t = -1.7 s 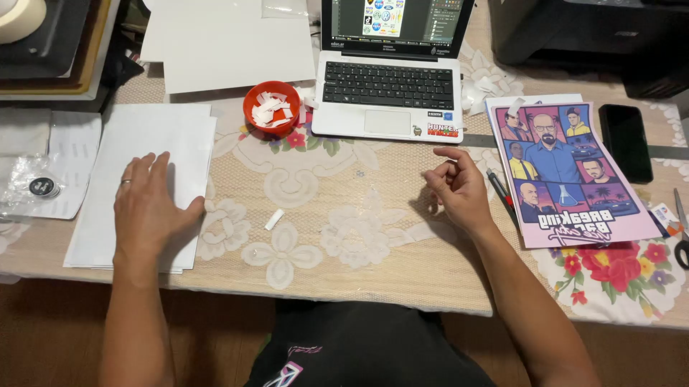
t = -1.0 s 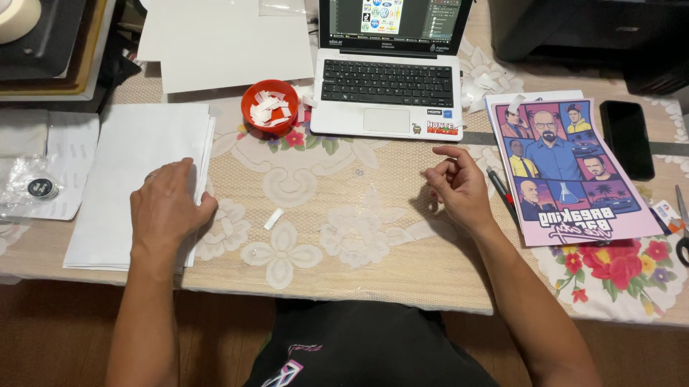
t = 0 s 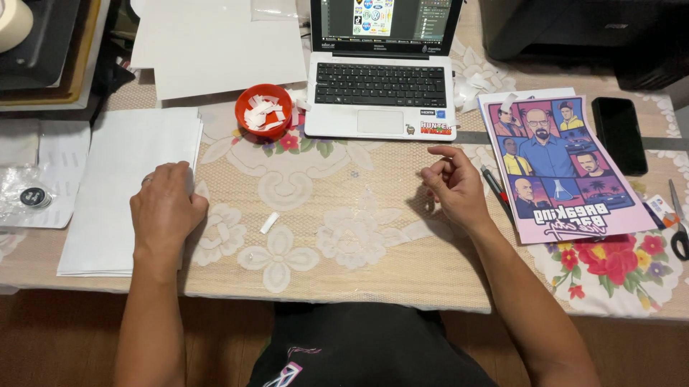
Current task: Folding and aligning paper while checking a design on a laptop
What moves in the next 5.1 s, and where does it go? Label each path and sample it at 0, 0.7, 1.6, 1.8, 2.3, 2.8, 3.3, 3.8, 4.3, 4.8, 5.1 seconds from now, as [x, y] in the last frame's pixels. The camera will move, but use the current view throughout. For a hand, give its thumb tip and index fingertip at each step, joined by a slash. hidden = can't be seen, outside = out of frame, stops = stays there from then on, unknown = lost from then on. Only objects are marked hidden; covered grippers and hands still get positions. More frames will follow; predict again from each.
Breaking Bad printed sheet with white back: [559, 168] [559, 168] [559, 168] [559, 168] [560, 169] [556, 168] [568, 177] [583, 167] [559, 165] [595, 103] [594, 91]
glossy white board: [227, 43] [227, 43] [231, 38] [224, 31] [182, 30] [345, 184] [369, 210] stops
left hand: [193, 198]/[184, 168] [208, 190]/[196, 160] [196, 91]/[204, 90] [191, 64]/[197, 59] [120, 22]/[131, 20] [244, 138]/[255, 127] [313, 194]/[323, 190] [300, 187]/[316, 175] [321, 189]/[319, 168] stops
right hand: [424, 171]/[431, 150] [484, 183]/[499, 161] [577, 216]/[634, 198] [596, 218]/[653, 205] [621, 221]/[666, 219] [626, 215]/[620, 240] [666, 219]/[647, 238] outside/[675, 245] [656, 226]/[644, 233] outside outside

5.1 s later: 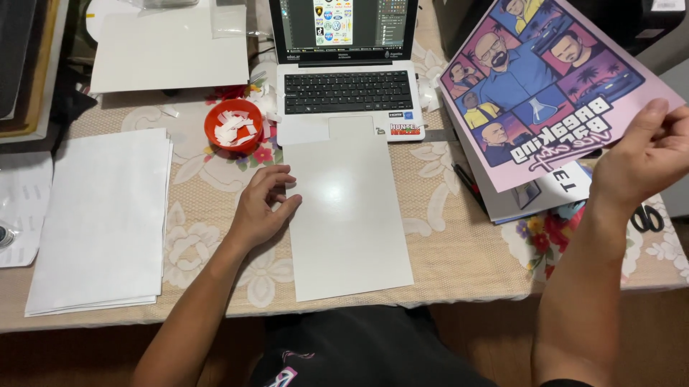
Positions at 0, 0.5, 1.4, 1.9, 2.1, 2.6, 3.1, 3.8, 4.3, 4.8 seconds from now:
Breaking Bad printed sheet with white back: [541, 86] [527, 103] [427, 130] [355, 211] [355, 212] [341, 202] [357, 170] stops
glossy white board: [347, 214] [342, 224] [341, 225] [297, 239] [300, 250] hidden hidden hidden hidden hidden
left hand: [297, 199]/[295, 183] [302, 192]/[288, 165] [298, 194]/[294, 168] [274, 176]/[295, 168] [306, 191]/[297, 183] [290, 184]/[278, 177] [298, 195]/[235, 161] [311, 183]/[276, 142] [296, 159]/[265, 118] [289, 152]/[276, 129]
right hand: [667, 102]/[649, 127] [677, 142]/[647, 156] [555, 173]/[538, 198] [331, 302]/[323, 286] [328, 306]/[322, 290] [376, 197]/[406, 151] [408, 178]/[480, 120] [420, 160]/[481, 98] [427, 152]/[475, 100] [428, 147]/[492, 92]

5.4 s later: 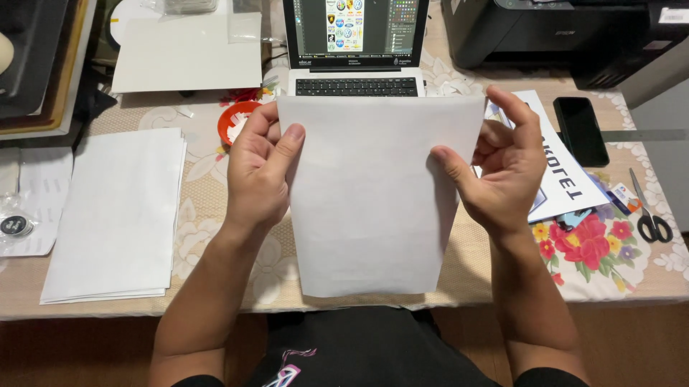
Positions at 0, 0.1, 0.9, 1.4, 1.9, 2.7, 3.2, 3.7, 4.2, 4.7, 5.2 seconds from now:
Breaking Bad printed sheet with white back: [375, 193] [374, 193] [371, 185] [373, 185] [367, 175] [361, 168] [361, 167] [347, 154] [345, 151] [359, 149] [367, 123]
left hand: [296, 128]/[297, 107] [302, 127]/[302, 108] [305, 137]/[298, 115] [332, 158]/[316, 126] [319, 138]/[304, 120] [313, 121]/[299, 111] [313, 122]/[297, 113] [293, 108]/[279, 100] [291, 108]/[278, 101] [321, 142]/[301, 111] [350, 199]/[346, 172]
right hand: [439, 149]/[489, 93] [442, 144]/[487, 95] [432, 161]/[466, 128] [432, 158]/[467, 128] [414, 191]/[453, 133] [400, 265]/[443, 187] [401, 266]/[441, 194] [415, 247]/[440, 208] [428, 234]/[444, 209] [438, 219]/[449, 198] [443, 217]/[458, 197]

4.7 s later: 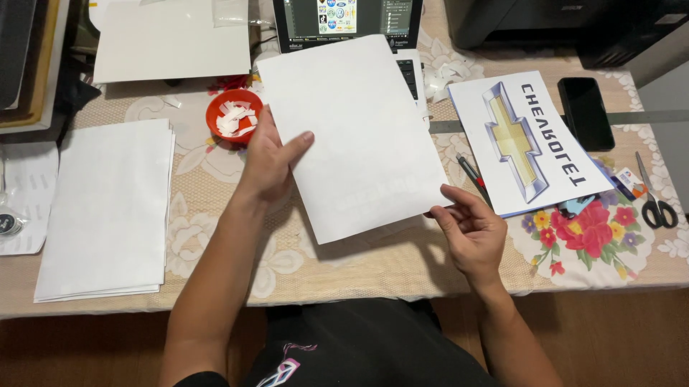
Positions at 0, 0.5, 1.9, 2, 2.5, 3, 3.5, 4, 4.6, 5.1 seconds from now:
Breaking Bad printed sheet with white back: [352, 140] [357, 113] [369, 207] [373, 210] [364, 197] stops
left hand: [312, 133]/[291, 101] [343, 193]/[338, 165] [331, 189]/[327, 157] [334, 193]/[330, 162] [318, 175]/[317, 167] [320, 177]/[309, 170] [320, 179]/[307, 173] [323, 178]/[303, 150] [332, 175]/[304, 154] [330, 170]/[302, 152]
right hand: [435, 211]/[446, 189] [440, 209]/[456, 188] [407, 228]/[411, 197] [409, 214]/[415, 186] [406, 190]/[419, 181] [401, 186]/[416, 170] [399, 182]/[419, 162] [401, 177]/[416, 152] stops

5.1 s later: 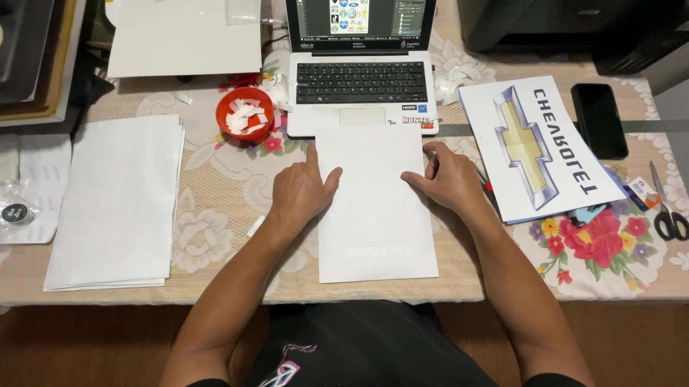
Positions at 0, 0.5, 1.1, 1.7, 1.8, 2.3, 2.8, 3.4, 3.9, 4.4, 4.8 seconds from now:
small strip of tape: hidden hidden hidden hidden hidden [363, 173] [364, 175] [366, 177] [365, 177] [364, 177] [392, 158]
left hand: [337, 170]/[310, 151] [243, 115]/[242, 110] [248, 111]/[251, 109] [234, 100]/[242, 99] [237, 100]/[245, 96] [361, 169]/[369, 173] [362, 176]/[371, 175] [359, 176]/[368, 180] [360, 177]/[368, 182] [362, 176]/[365, 181] [354, 169]/[357, 175]
right hand: [408, 177]/[426, 150] [415, 163]/[438, 140] [420, 154]/[440, 136] [401, 161]/[412, 142] [392, 164]/[402, 144] [367, 173]/[365, 168] [366, 176]/[368, 172] [371, 177]/[371, 174] [370, 178]/[370, 174] [364, 183]/[365, 177] [407, 152]/[399, 151]

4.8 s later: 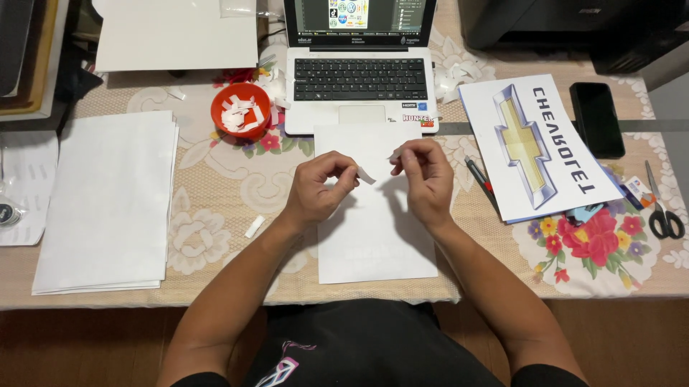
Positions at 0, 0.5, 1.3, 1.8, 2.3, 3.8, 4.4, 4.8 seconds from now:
small strip of tape: [394, 157] [417, 134] [418, 129] [418, 127] [435, 120] [357, 111] [354, 113] [347, 113]
white tape backing strip: [365, 175] [287, 93] hidden hidden hidden hidden hidden hidden
left hand: [356, 168]/[359, 174] [277, 84]/[278, 88] [325, 153]/[300, 134] [335, 161]/[305, 137] [336, 139]/[332, 123] [343, 143]/[343, 135] [342, 137]/[341, 126] [339, 129]/[340, 113]
right hand: [409, 151]/[402, 149] [430, 132]/[420, 140] [427, 126]/[421, 136] [428, 123]/[417, 144] [447, 115]/[435, 120] [365, 104]/[356, 101] [361, 111]/[353, 98] [361, 124]/[351, 102]

